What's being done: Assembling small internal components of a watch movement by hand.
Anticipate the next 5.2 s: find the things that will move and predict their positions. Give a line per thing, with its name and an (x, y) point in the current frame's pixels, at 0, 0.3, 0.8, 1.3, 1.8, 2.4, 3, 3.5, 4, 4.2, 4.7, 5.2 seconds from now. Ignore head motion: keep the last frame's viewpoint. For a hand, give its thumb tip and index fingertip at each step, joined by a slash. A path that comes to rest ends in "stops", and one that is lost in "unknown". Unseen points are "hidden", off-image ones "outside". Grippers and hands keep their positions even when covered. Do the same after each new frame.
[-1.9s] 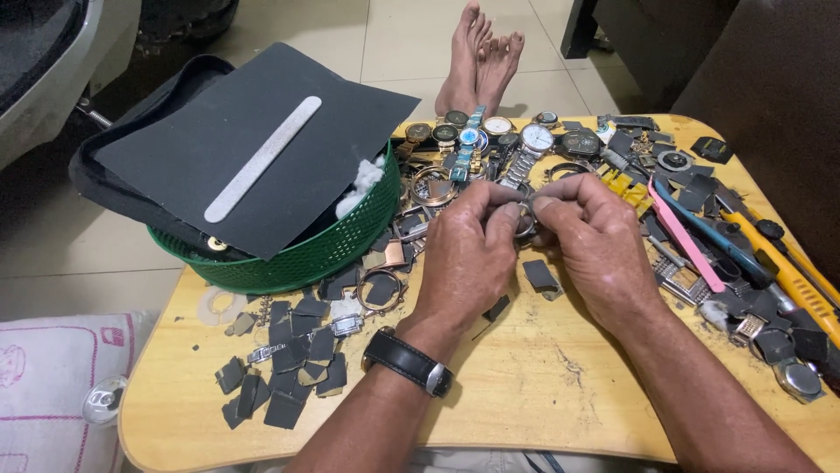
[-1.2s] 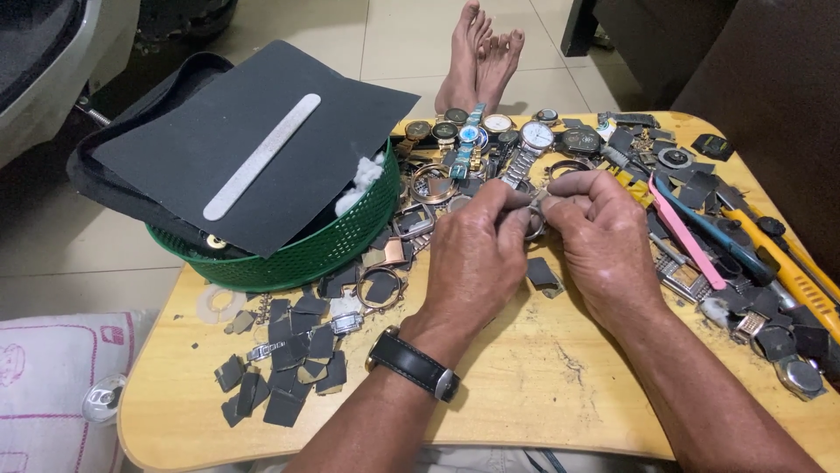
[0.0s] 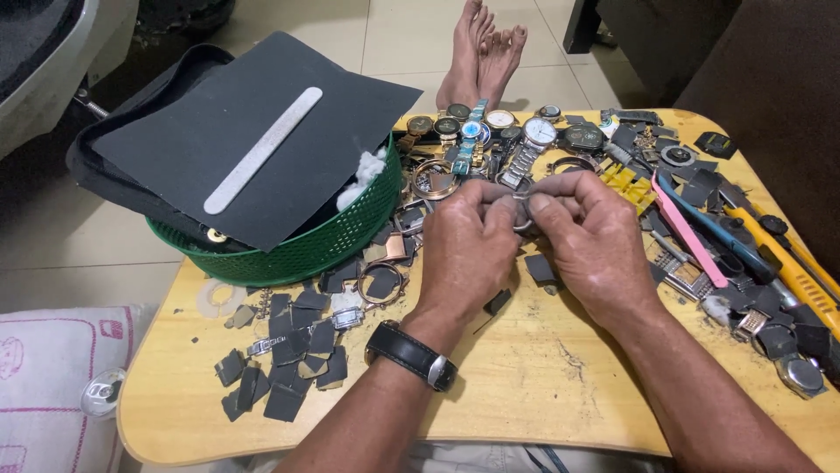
left hand: (501, 207)/(515, 202) (506, 210)/(516, 208) (506, 207)/(515, 207) (516, 208)/(522, 206) (495, 196)/(503, 196) (499, 196)/(513, 198) (503, 203)/(514, 207) (502, 207)/(515, 205) (492, 203)/(500, 198) (501, 204)/(510, 191) (490, 203)/(501, 186) (506, 209)/(521, 198)
right hand: (538, 206)/(536, 191) (555, 197)/(557, 181) (546, 202)/(553, 180) (566, 188)/(567, 172) (536, 199)/(543, 184) (539, 206)/(546, 178) (547, 198)/(551, 181) (545, 203)/(545, 182) (533, 209)/(537, 183) (549, 196)/(552, 182) (537, 214)/(546, 185) (547, 198)/(554, 179)

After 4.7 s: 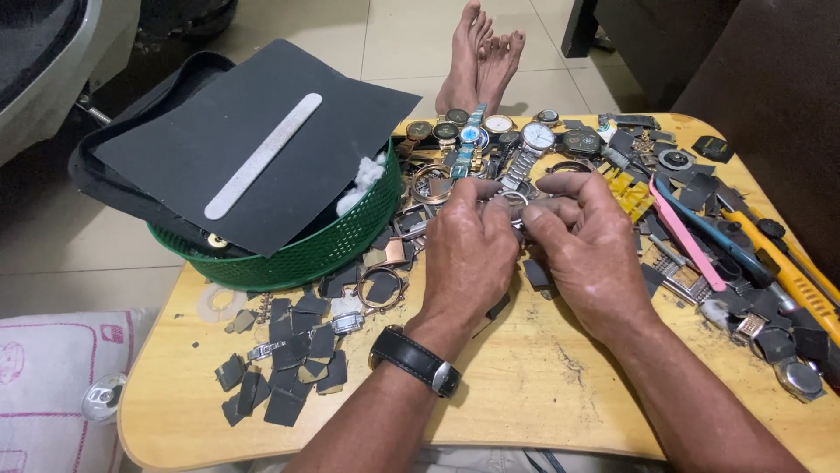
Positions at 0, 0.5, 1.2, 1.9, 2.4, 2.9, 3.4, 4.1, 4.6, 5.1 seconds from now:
round silver watch case: (514, 208) (527, 217) (527, 221) (533, 220) (537, 215) (536, 214) (532, 220) (544, 218) (541, 212) (536, 220)
left hand: (490, 205)/(501, 188) (505, 211)/(521, 199) (509, 203)/(523, 206) (514, 214)/(523, 209) (517, 202)/(522, 200) (511, 207)/(523, 206) (505, 205)/(524, 201) (518, 212)/(536, 204) (514, 208)/(521, 191) (507, 211)/(525, 195)
right hand: (537, 216)/(546, 187) (547, 200)/(553, 181) (547, 204)/(553, 184) (544, 201)/(550, 182) (553, 199)/(562, 180) (552, 197)/(558, 178) (544, 195)/(550, 180) (556, 193)/(555, 181) (559, 193)/(561, 177) (550, 199)/(554, 182)

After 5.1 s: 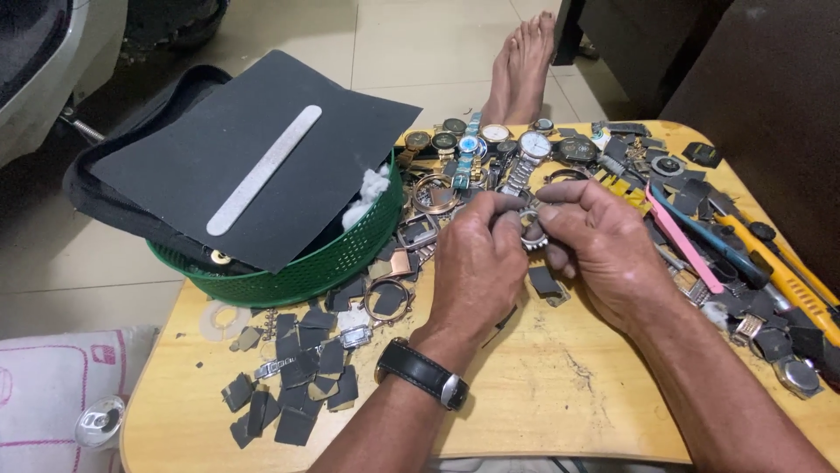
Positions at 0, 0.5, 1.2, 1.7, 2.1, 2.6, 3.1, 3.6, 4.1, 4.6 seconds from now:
round silver watch case: (532, 229) (533, 226) (538, 212) (535, 220) (538, 226) (536, 234) (546, 232) (536, 232) stops
left hand: (503, 221)/(521, 205) (517, 223)/(528, 202) (523, 224)/(507, 192) (503, 222)/(499, 184) (507, 218)/(510, 185) (510, 212)/(506, 183) (527, 224)/(534, 214) (514, 222)/(527, 209) (507, 220)/(518, 201) (514, 220)/(529, 210)
right hand: (544, 208)/(548, 191) (541, 203)/(545, 193) (556, 195)/(553, 182) (547, 199)/(543, 200) (548, 190)/(548, 222) (543, 204)/(540, 232) (550, 195)/(537, 224) (543, 208)/(537, 239) (546, 200)/(544, 233) (546, 193)/(541, 228)

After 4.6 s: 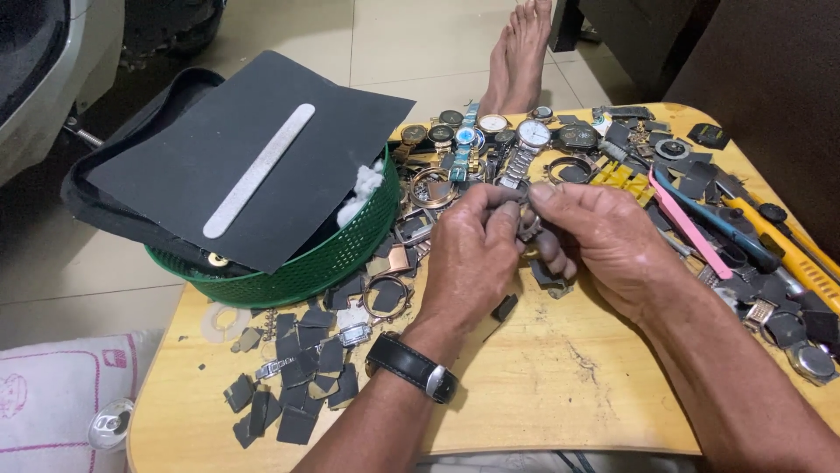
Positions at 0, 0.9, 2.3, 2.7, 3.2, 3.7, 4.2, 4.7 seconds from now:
round silver watch case: (528, 221) (534, 229) (530, 222) (523, 213) (531, 219) (530, 220) (541, 224) (544, 231)
left hand: (506, 211)/(520, 200) (515, 213)/(532, 201) (514, 214)/(523, 216) (501, 204)/(517, 210) (506, 207)/(523, 214) (509, 207)/(526, 210) (518, 224)/(530, 208) (519, 228)/(515, 183)
right hand: (537, 183)/(534, 218) (541, 189)/(545, 195) (534, 196)/(527, 198) (539, 195)/(535, 183) (539, 199)/(538, 180) (539, 205)/(538, 181) (537, 195)/(538, 190) (543, 202)/(540, 191)

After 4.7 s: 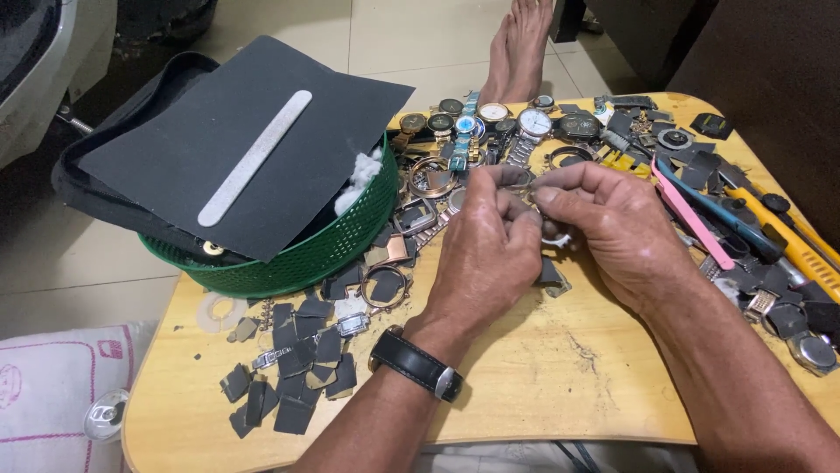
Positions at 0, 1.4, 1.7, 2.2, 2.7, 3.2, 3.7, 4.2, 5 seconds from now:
round silver watch case: (547, 222) (534, 205) (538, 205) (535, 205) (526, 202) stops
left hand: (522, 219)/(518, 173) (525, 207)/(523, 205) (528, 213)/(520, 183) (526, 205)/(525, 209) (518, 207)/(508, 176) (511, 201)/(512, 174) (520, 202)/(515, 195) (515, 202)/(513, 200) (508, 203)/(521, 188)
right hand: (546, 192)/(544, 181) (554, 196)/(559, 165) (557, 188)/(563, 170) (553, 190)/(557, 165) (547, 196)/(550, 171) (538, 208)/(542, 170) (547, 196)/(554, 176) (546, 195)/(551, 169) (543, 206)/(548, 173)

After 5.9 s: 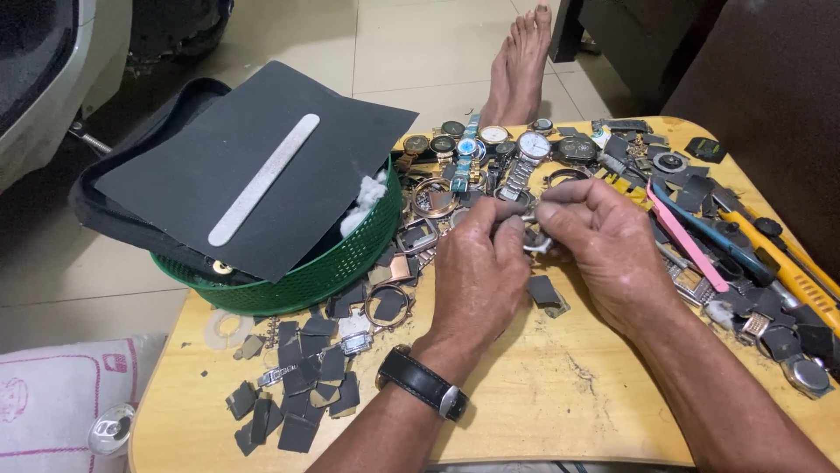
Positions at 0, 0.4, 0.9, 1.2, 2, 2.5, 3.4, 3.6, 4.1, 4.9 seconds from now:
round silver watch case: (534, 233) (539, 235) (536, 236) (531, 236) (517, 226) (512, 231) (513, 234) (511, 232) (519, 228) (532, 220)
left hand: (516, 226)/(526, 217) (521, 231)/(539, 215) (515, 228)/(532, 219) (509, 225)/(531, 219) (503, 223)/(511, 208) (502, 228)/(512, 212) (512, 234)/(511, 208) (519, 235)/(510, 204) (542, 228)/(545, 226) (537, 232)/(532, 207)
right hand: (545, 216)/(546, 196) (547, 214)/(544, 199) (536, 213)/(538, 204) (534, 214)/(537, 202) (617, 215)/(616, 210) (671, 301)/(693, 285) (649, 301)/(671, 278) (649, 307)/(664, 294) (653, 269)/(657, 278) (575, 250)/(570, 236)

